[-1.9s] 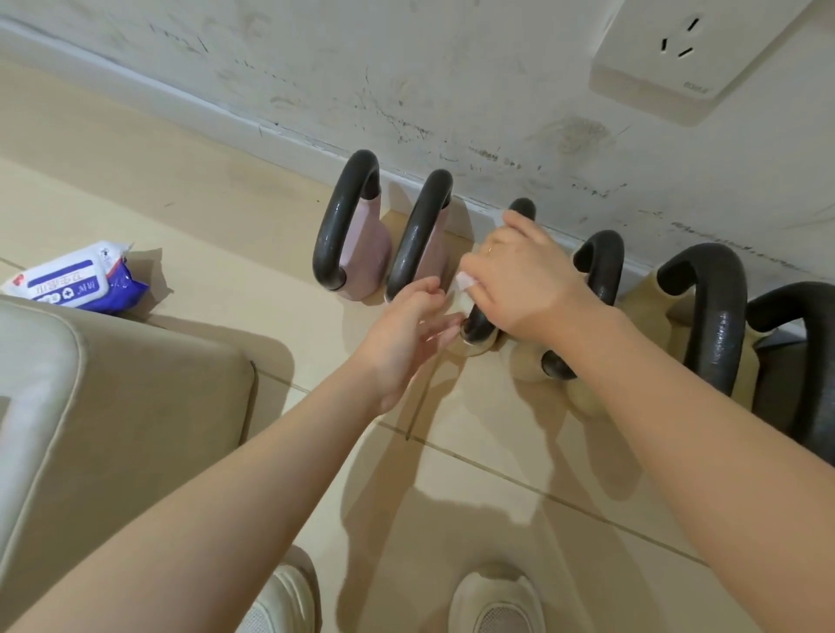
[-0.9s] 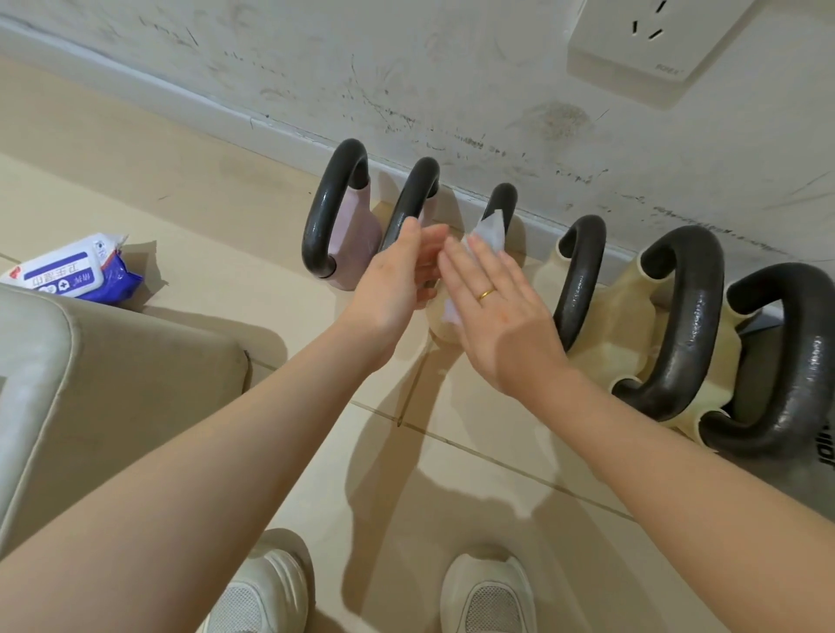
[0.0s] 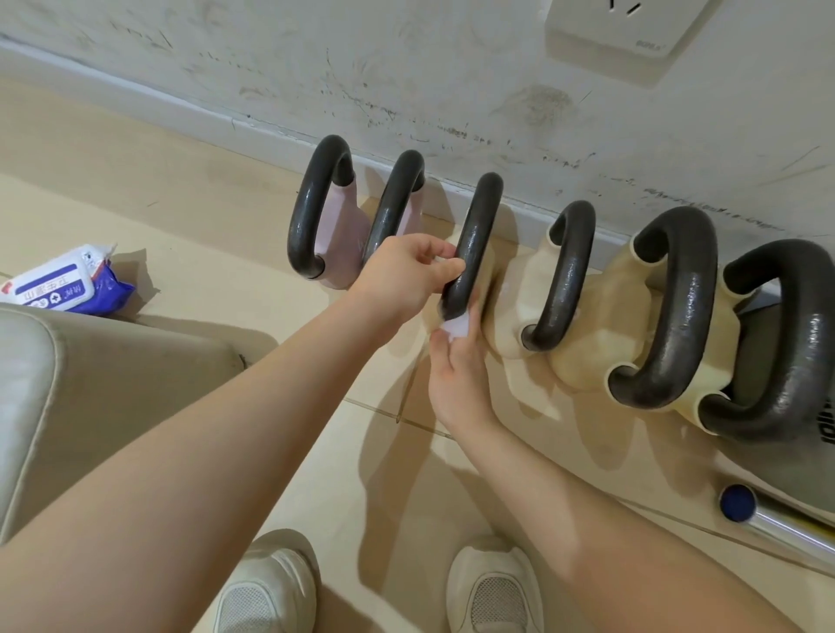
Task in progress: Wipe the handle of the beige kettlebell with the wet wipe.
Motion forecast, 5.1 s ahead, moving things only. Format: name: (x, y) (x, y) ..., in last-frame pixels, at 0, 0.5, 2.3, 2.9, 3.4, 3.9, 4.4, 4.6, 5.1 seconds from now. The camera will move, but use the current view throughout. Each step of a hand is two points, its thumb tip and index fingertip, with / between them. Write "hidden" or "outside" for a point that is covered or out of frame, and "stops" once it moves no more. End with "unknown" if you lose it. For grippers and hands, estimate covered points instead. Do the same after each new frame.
white wet wipe: (455, 325) (438, 320) (485, 218) (534, 304) (607, 291) (558, 303) (566, 261) (563, 280) (527, 352)
left hand: (459, 262)/(458, 258) (462, 261)/(459, 256) (471, 263)/(476, 259) (438, 200)/(457, 194) (567, 297)/(561, 291) (562, 304)/(565, 298) (553, 294)/(560, 297) (555, 296)/(558, 309) (555, 297)/(562, 305)
right hand: (435, 324)/(461, 269) (428, 331)/(469, 268) (491, 211)/(475, 225) (547, 289)/(525, 275) (631, 268)/(594, 266) (579, 296)/(577, 270) (571, 245)/(556, 249) (573, 268)/(554, 266) (536, 347)/(544, 312)

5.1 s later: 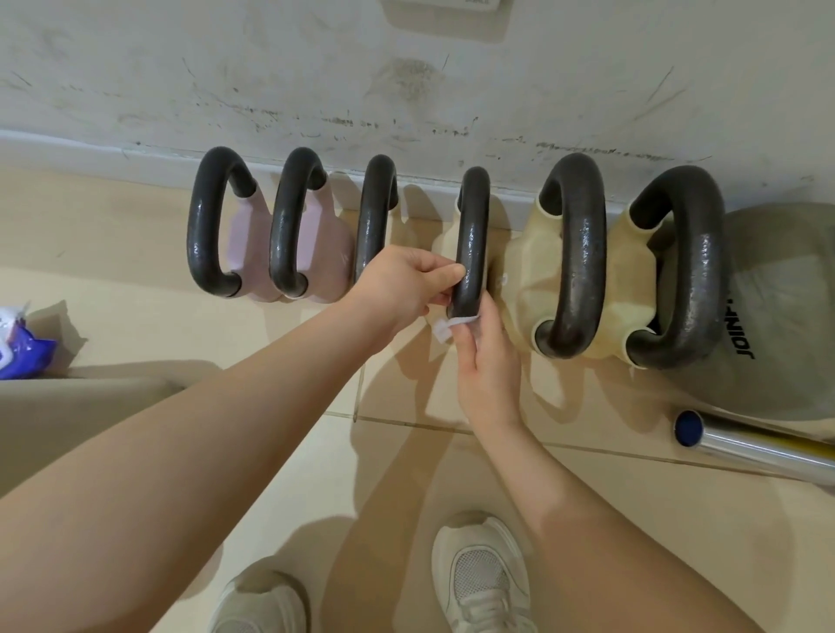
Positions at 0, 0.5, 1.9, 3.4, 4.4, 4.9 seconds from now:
white wet wipe: (451, 326) (472, 223) (446, 201) (455, 215) (441, 257) (433, 278)
left hand: (462, 267)/(471, 273) (461, 268)/(467, 275) (469, 247)/(471, 257) (472, 280)/(473, 280) (459, 289)/(453, 277) (406, 227)/(439, 252)
right hand: (454, 320)/(464, 283) (482, 220)/(482, 191) (454, 183)/(453, 199) (463, 201)/(458, 202) (444, 259)/(461, 266) (459, 314)/(442, 277)

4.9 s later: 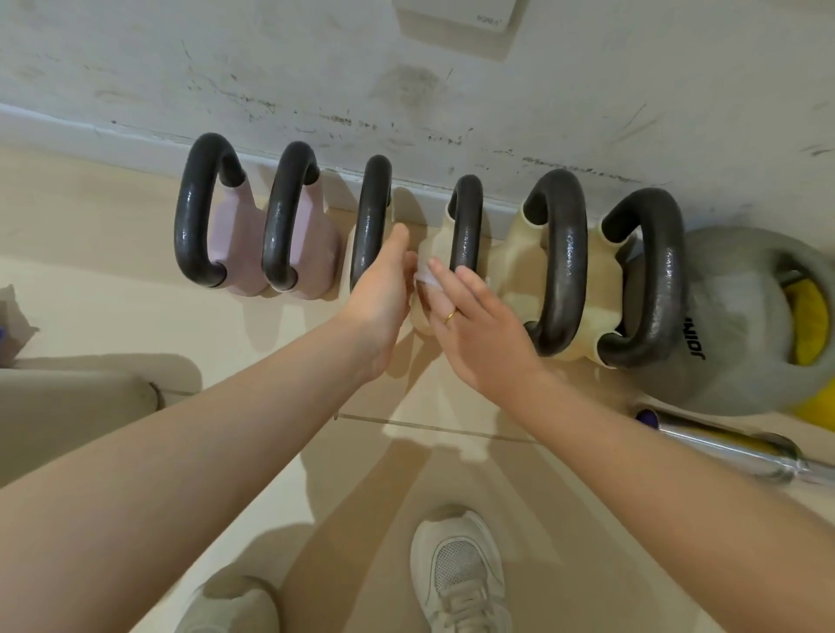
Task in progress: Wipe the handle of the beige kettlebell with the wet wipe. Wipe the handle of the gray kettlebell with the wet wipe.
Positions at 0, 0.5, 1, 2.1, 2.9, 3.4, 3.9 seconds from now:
white wet wipe: (427, 277) (454, 292) (505, 335) (562, 293) (557, 225) (549, 277) (530, 355)
left hand: (407, 225)/(433, 252) (451, 226)/(483, 256) (513, 307)/(514, 295) (571, 233)/(558, 241) (568, 239)/(555, 234) (570, 237)/(554, 254) (575, 298)/(559, 314)
right hand: (451, 312)/(434, 277) (434, 313)/(453, 278) (505, 317)/(481, 300) (600, 272)/(590, 262) (575, 190)/(548, 222) (579, 232)/(548, 244) (535, 342)/(551, 306)

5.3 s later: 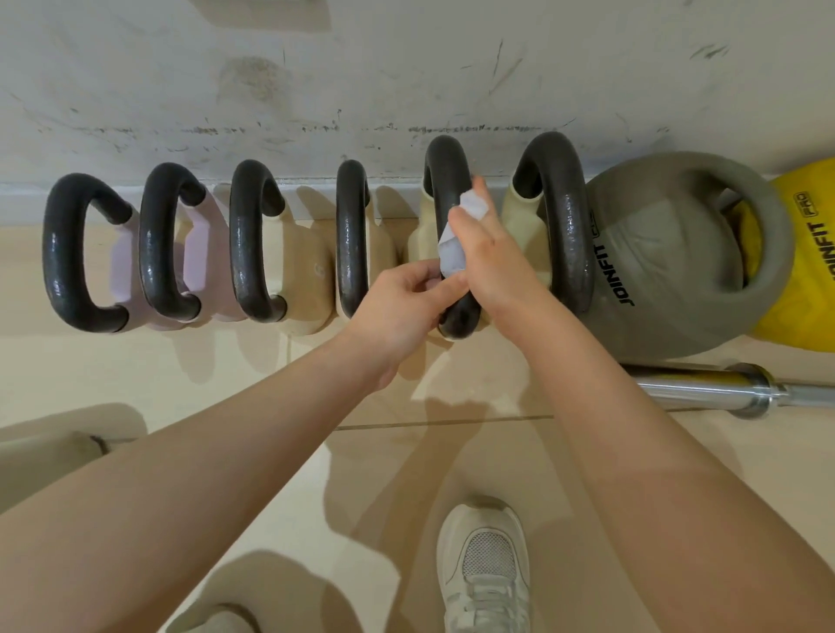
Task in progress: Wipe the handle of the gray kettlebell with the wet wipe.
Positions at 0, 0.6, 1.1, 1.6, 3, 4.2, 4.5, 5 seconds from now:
white wet wipe: (459, 232) hidden hidden (431, 276) (447, 233) (466, 274) (464, 273) (459, 272)
left hand: (470, 273)/(469, 289) (384, 262)/(423, 294) (368, 276)/(409, 318) (360, 269)/(401, 306) (411, 239)/(415, 224) (445, 216)/(438, 221) (391, 189)/(406, 202) (381, 186)/(419, 209)
right hand: (452, 208)/(473, 169) (431, 312)/(451, 289) (447, 352)/(419, 317) (457, 281)/(449, 266) (427, 221)/(412, 244) (441, 286)/(480, 219) (427, 362)/(425, 310) (463, 244)/(451, 228)

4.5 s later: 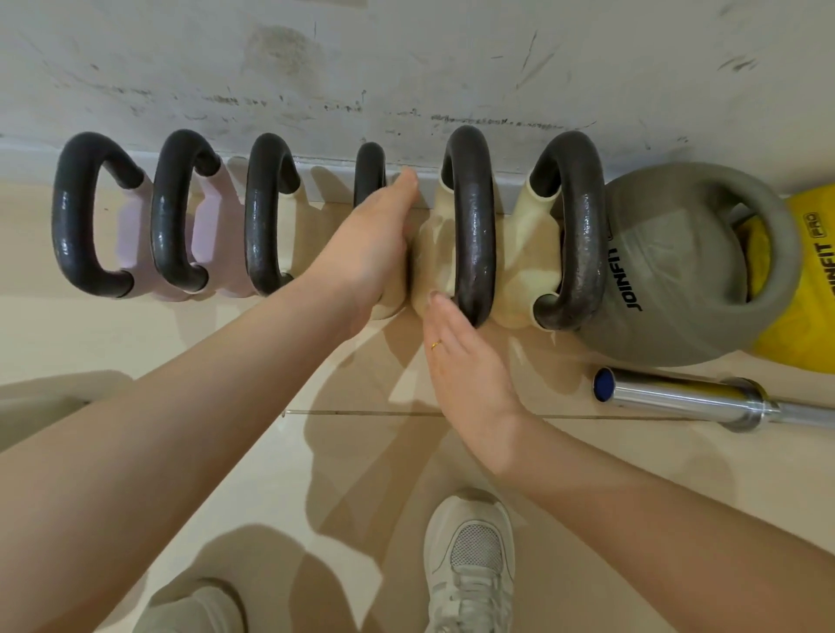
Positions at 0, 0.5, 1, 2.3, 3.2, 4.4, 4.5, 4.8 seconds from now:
white wet wipe: (478, 264) (475, 262) (476, 230) (466, 160) (441, 200) (550, 265) (609, 248) (708, 203)
left hand: (414, 173)/(425, 188) (405, 169)/(439, 196) (462, 177)/(483, 193) (466, 199)/(474, 211) (474, 204)/(473, 223) (497, 210)/(500, 175) (544, 202)/(545, 179) (589, 216)/(553, 196)
right hand: (432, 352)/(434, 300) (482, 233)/(471, 217) (514, 173)/(494, 165) (465, 143)/(444, 144) (432, 160)/(437, 184) (604, 223)/(559, 216) (671, 229)/(630, 208) (767, 200)/(730, 180)

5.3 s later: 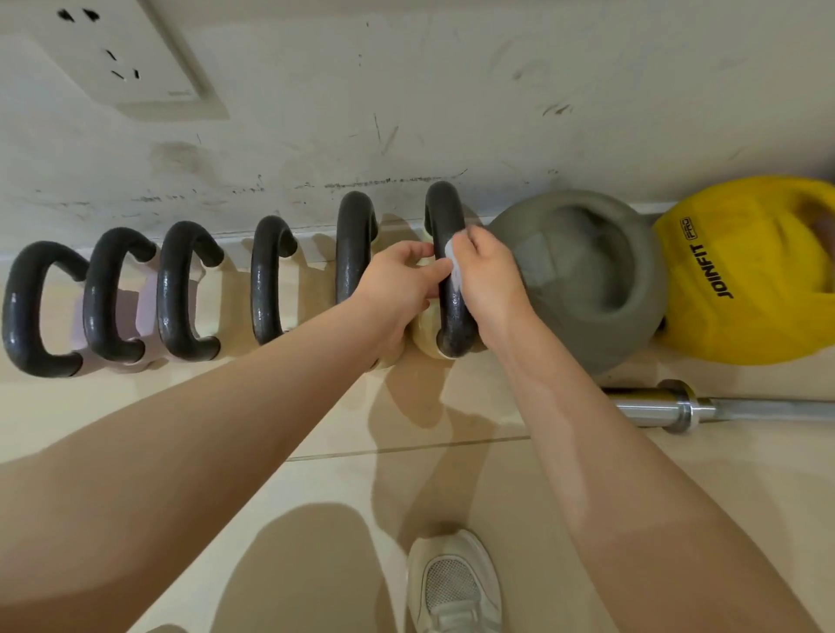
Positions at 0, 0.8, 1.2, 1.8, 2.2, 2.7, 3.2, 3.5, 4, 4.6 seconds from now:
white wet wipe: (453, 264) (447, 361) (463, 333) (433, 314) (448, 295) (435, 243) (433, 230) (439, 248) (416, 216) (428, 207)
left hand: (453, 258)/(440, 247) (449, 259)/(452, 244) (435, 244)/(452, 255) (370, 211)/(391, 226) (346, 197)/(387, 206) (392, 197)/(419, 213) (477, 285)/(471, 269) (471, 307)/(465, 289) (457, 311)/(455, 292) (471, 294)/(466, 274)
right hand: (458, 233)/(435, 239) (449, 351)/(468, 317) (449, 341)/(478, 283) (450, 352)/(438, 320) (448, 297)/(444, 285) (426, 222)/(424, 229) (432, 240)/(422, 247) (415, 225)/(437, 236) (426, 210)/(415, 223) (428, 176)/(420, 218)

